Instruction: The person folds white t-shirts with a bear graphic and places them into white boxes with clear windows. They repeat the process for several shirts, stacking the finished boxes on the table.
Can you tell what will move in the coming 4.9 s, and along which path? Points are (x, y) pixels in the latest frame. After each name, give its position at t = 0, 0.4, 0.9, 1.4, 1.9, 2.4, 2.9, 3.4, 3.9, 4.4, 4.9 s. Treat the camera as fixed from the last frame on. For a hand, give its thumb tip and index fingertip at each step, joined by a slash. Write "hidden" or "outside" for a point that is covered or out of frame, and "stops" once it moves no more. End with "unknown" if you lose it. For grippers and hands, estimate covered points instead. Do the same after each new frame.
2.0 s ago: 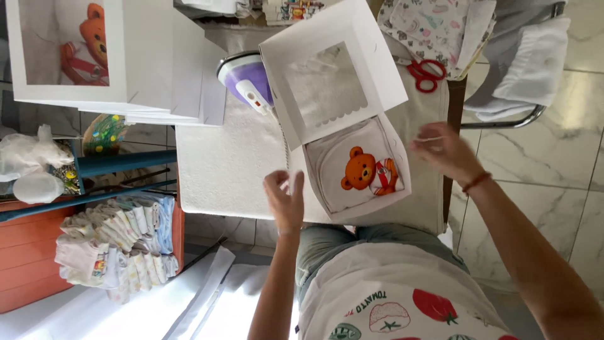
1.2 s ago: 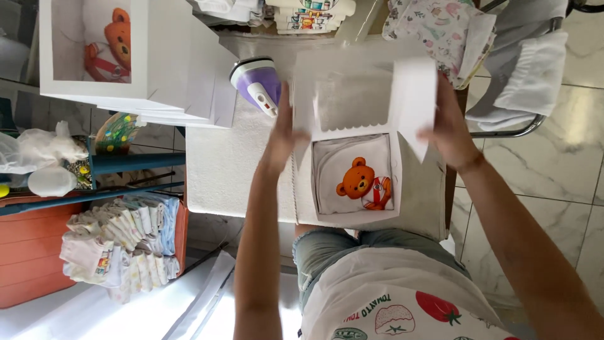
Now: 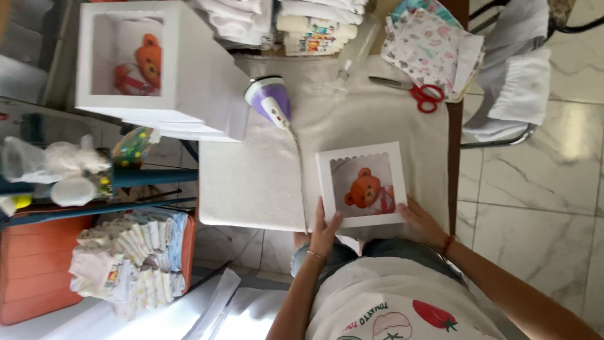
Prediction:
white box with clear window: (361, 184) (303, 164) (68, 37) (92, 26) (120, 33) (131, 39) stops
folded white t-shirt with bear graphic: (362, 187) (298, 166) (42, 24) (67, 23) (104, 32) (75, 25) stops
left hand: (340, 216)/(320, 197) (248, 220)/(227, 196) (31, 96)/(20, 80) (47, 102)/(44, 78) (98, 104)/(80, 93) (100, 130)/(89, 124) (264, 224)/(231, 197) (257, 233)/(238, 202) (254, 228)/(250, 203) (260, 226)/(253, 203) (260, 239)/(246, 203)
right hand: (397, 210)/(395, 195) (355, 228)/(353, 183) (130, 126)/(120, 74) (172, 138)/(175, 83) (268, 175)/(276, 145) (311, 184)/(317, 157) (304, 207)/(297, 194) (227, 185)/(221, 166) (220, 186)/(213, 166) (222, 185)/(215, 166) (215, 186)/(210, 167)

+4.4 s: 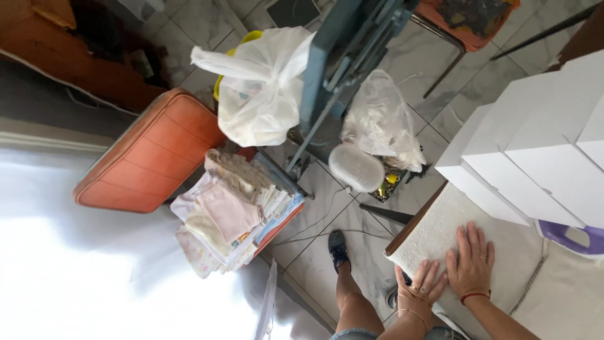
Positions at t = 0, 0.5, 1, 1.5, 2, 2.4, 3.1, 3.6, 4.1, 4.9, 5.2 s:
left hand: (442, 309)/(446, 278) (443, 327)/(446, 277) (445, 323)/(457, 280) (454, 337)/(449, 302) outside outside outside outside outside outside outside
right hand: (452, 253)/(461, 229) (452, 252)/(462, 230) (457, 255)/(466, 231) outside outside outside outside outside outside outside outside

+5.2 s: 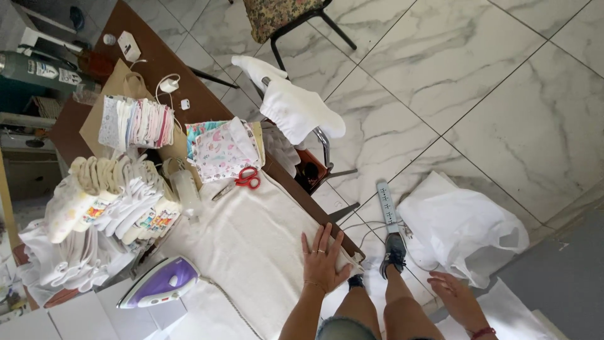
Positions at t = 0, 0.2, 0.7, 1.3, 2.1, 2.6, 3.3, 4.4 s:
left hand: (352, 264)/(342, 231) (352, 264)/(341, 232) (353, 261)/(342, 231) (349, 263)/(340, 234) (348, 250)/(337, 237) (385, 214)/(381, 219) outside outside
right hand: (433, 283)/(428, 276) (426, 282)/(421, 275) (427, 279)/(422, 271) (452, 273)/(447, 261) (478, 48)/(469, 49) outside outside outside

